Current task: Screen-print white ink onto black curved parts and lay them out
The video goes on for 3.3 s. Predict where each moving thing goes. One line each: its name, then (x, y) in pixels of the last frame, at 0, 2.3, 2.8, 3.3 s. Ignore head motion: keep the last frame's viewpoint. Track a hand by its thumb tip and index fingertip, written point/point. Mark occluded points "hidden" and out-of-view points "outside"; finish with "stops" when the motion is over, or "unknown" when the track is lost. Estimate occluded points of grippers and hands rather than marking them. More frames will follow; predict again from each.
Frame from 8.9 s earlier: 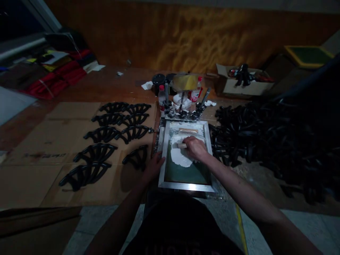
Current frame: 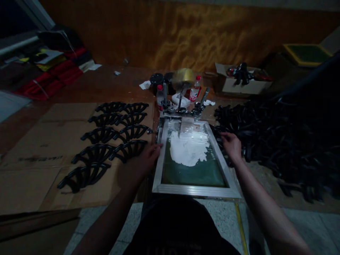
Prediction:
aluminium screen-printing frame: (191, 157) (210, 124) (210, 124) (195, 156)
black curved plastic part: hidden (218, 144) (187, 151) hidden
right hand: (217, 134)/(215, 128) (219, 153)/(215, 153) (197, 152)/(191, 146) (216, 141)/(210, 139)

